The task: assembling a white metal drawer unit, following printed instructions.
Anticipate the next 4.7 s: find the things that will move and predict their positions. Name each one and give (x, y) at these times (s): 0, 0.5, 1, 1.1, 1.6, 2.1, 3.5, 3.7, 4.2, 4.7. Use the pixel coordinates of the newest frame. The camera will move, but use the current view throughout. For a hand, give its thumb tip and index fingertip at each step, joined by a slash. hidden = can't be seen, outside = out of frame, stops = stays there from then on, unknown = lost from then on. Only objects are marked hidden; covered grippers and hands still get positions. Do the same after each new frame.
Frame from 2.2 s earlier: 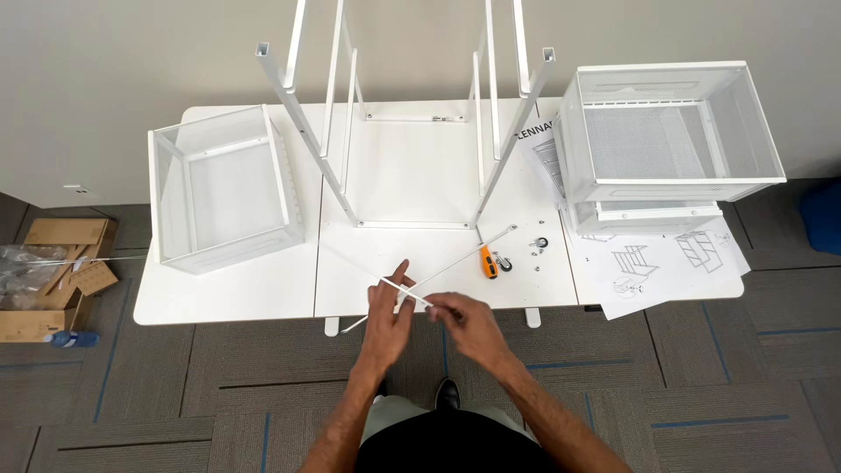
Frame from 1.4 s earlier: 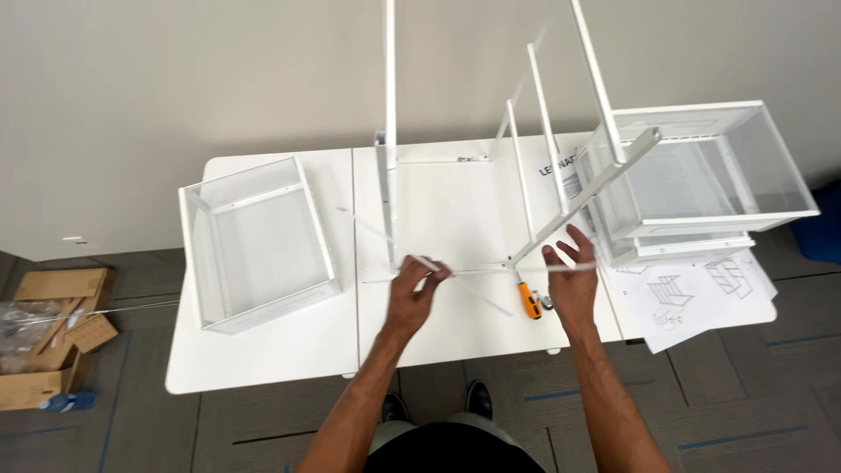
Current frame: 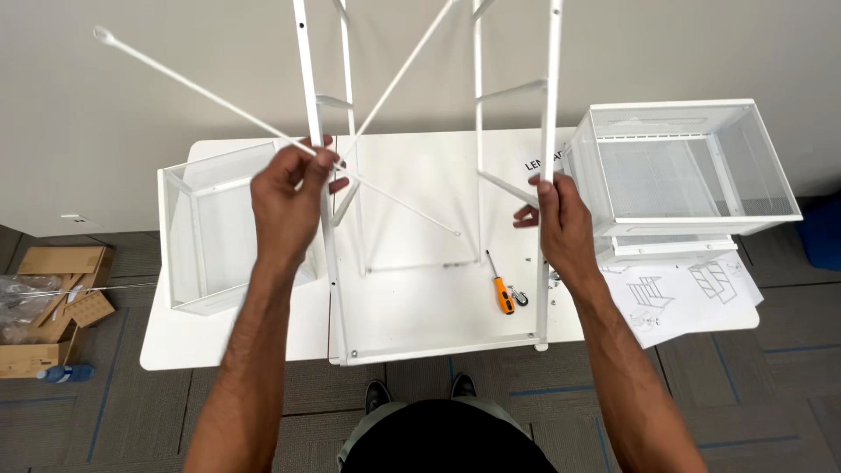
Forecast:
white X-shaped cross brace: (335, 166) (340, 131) (343, 139) (345, 143) (345, 152) (352, 153) (430, 152) stops
white metal drawer unit frame: (431, 197) (427, 197) (425, 208) (424, 209) (422, 214) (413, 213) (424, 218) stops
left hand: (328, 155)/(336, 162) (332, 117)/(341, 125) (337, 126)/(343, 134) (339, 131)/(345, 139) (340, 140)/(345, 151) (345, 142)/(351, 153) (402, 135)/(386, 128) (226, 174)/(222, 170) (401, 356)/(411, 368) (500, 310)/(495, 329)
right hand: (548, 178)/(531, 181) (522, 157)/(506, 166) (516, 158)/(502, 166) (516, 160)/(502, 167) (511, 162)/(502, 171) (511, 163)/(519, 157) (547, 162)/(549, 154) (604, 231)/(592, 227) (533, 335)/(527, 309) (512, 314)/(513, 300)

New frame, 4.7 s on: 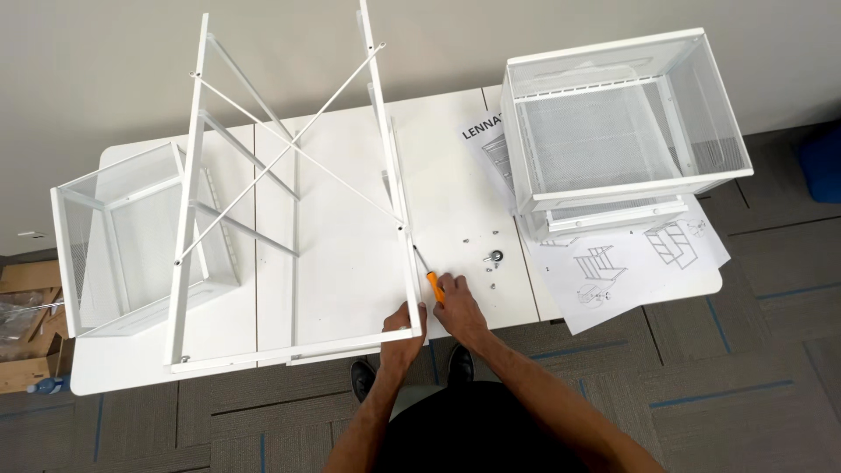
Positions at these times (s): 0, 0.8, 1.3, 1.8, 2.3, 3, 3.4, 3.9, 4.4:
orange-handled screwdriver: (434, 284) (525, 300) (535, 255) (446, 231) (439, 239) (434, 233) (439, 232) (431, 235) (429, 238)
small metal screw: hidden hidden (436, 356) (382, 231) hidden hidden (391, 233) stops
left hand: (421, 302)/(421, 320) (445, 275)/(442, 275) (437, 363)/(440, 359) (377, 239)/(377, 230) (366, 212)/(370, 207) (370, 215)/(374, 211) (390, 232)/(390, 226) stops
right hand: (439, 303)/(440, 287) (532, 295)/(530, 294) (534, 259)/(547, 248) (432, 228)/(457, 225) (424, 237)/(449, 231) (416, 233)/(438, 221) (422, 232)/(443, 222) (416, 237)/(436, 224) (413, 239)/(433, 229)

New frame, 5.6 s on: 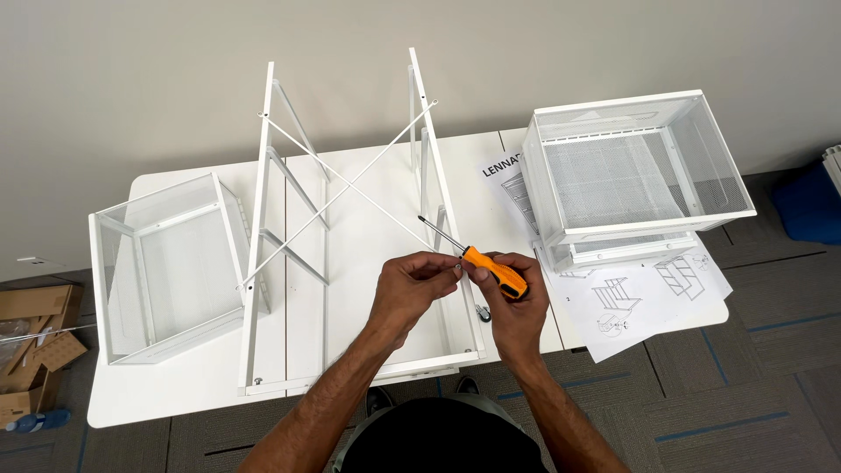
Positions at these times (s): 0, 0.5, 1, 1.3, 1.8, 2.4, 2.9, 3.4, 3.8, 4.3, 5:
orange-handled screwdriver: (491, 268) (491, 269) (489, 274) (491, 271) (491, 267) (518, 258) (537, 250) (550, 243) (529, 221) (515, 214) (512, 211)
left hand: (466, 272)/(460, 263) (465, 276)/(461, 265) (464, 270)/(457, 264) (456, 264)/(431, 248) (460, 257)/(444, 243) (456, 251)/(444, 243) (459, 252)/(444, 243) (457, 252)/(445, 244) (459, 249)/(447, 244) (445, 243)/(446, 245) (446, 242)/(446, 245)
right hand: (480, 271)/(495, 262) (480, 273)/(495, 264) (477, 276)/(494, 266) (479, 274)/(495, 264) (484, 270)/(498, 263) (503, 261)/(525, 250) (516, 252)/(539, 240) (536, 250)/(552, 228) (510, 229)/(524, 201) (495, 226)/(505, 200) (491, 224)/(500, 197)

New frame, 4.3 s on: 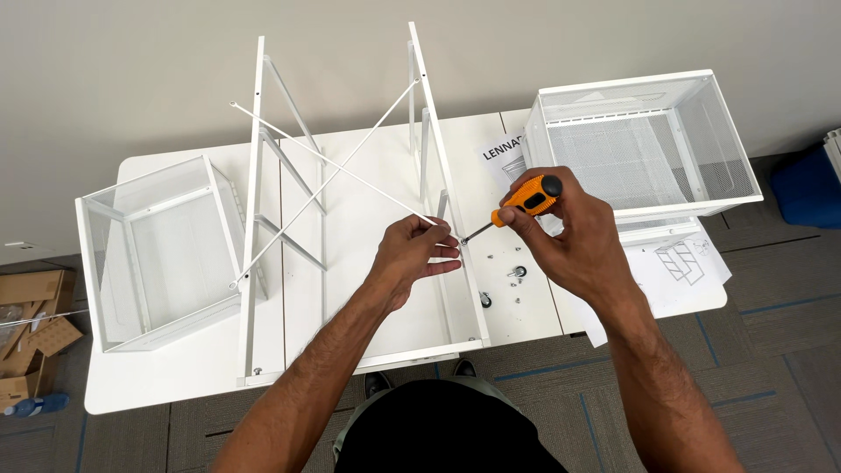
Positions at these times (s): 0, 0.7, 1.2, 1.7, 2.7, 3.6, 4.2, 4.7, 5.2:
orange-handled screwdriver: (524, 201) (521, 198) (519, 201) (524, 198) (498, 198) (487, 200) (495, 195) (485, 205) (493, 202)
left hand: (448, 229)/(448, 231) (449, 229)/(449, 231) (461, 243)/(451, 230) (463, 243)/(450, 230) (449, 229)/(450, 233) stops
right hand: (503, 213)/(514, 186) (499, 211)/(509, 183) (498, 213)/(509, 184) (503, 209)/(514, 181) (490, 207)/(473, 163) (509, 198)/(471, 202) (477, 207)/(537, 193) (466, 219)/(478, 206) (464, 198)/(516, 184)

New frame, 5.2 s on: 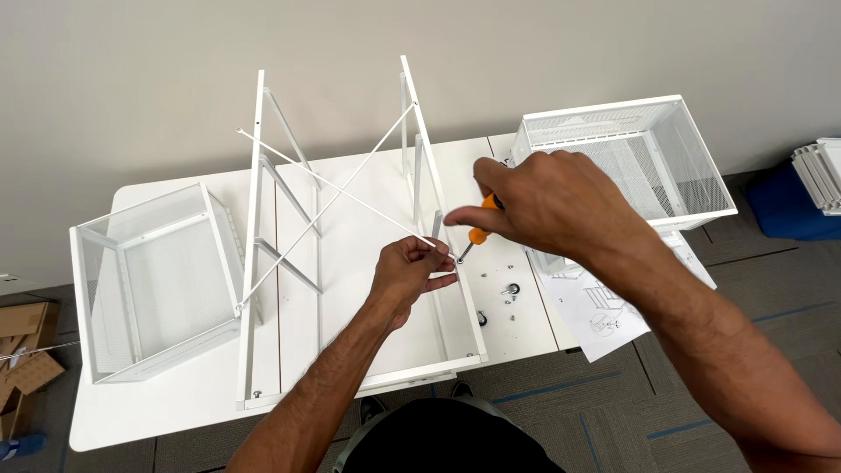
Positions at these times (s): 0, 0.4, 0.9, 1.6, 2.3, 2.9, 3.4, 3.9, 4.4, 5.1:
right hand: (459, 215)/(507, 201) (490, 225)/(468, 208) (453, 225)/(471, 210) (474, 212)/(467, 198) (470, 207)/(495, 195) (477, 213)/(512, 213) (497, 220)/(474, 213) (479, 204)/(482, 200) (463, 223)/(513, 215) (476, 211)/(485, 198)

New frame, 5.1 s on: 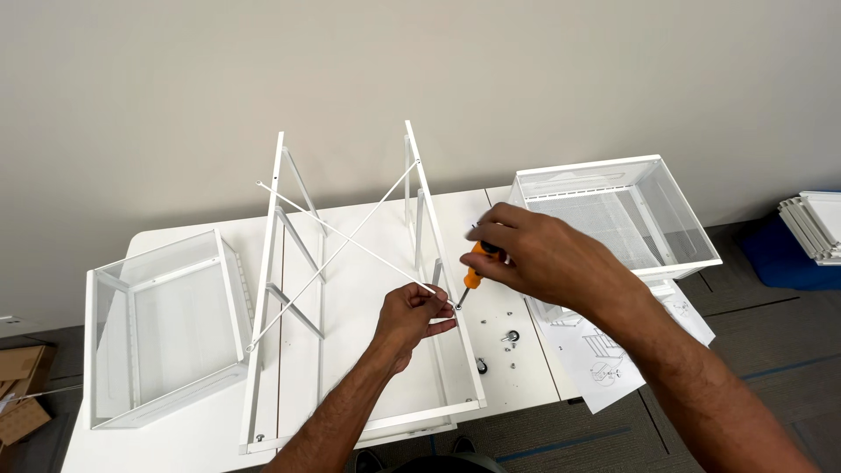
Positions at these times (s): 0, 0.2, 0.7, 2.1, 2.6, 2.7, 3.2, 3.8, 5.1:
orange-handled screwdriver: (480, 264) (480, 270) (479, 268) (483, 269) (479, 275) (517, 242) (575, 356) (622, 403) (453, 342)
left hand: (443, 295)/(446, 298) (443, 296)/(445, 298) (443, 295)/(446, 297) (443, 296)/(444, 298) (444, 296)/(445, 299) (443, 295)/(444, 303) outside (501, 382)/(506, 384) (323, 395)/(327, 377)
right hand: (472, 260)/(480, 248) (469, 264)/(466, 254) (471, 261)/(497, 253) (480, 267)/(507, 261) (470, 297)/(454, 262) (513, 255)/(503, 217) (592, 346)/(574, 353) (631, 395)/(619, 401) (457, 346)/(468, 321)

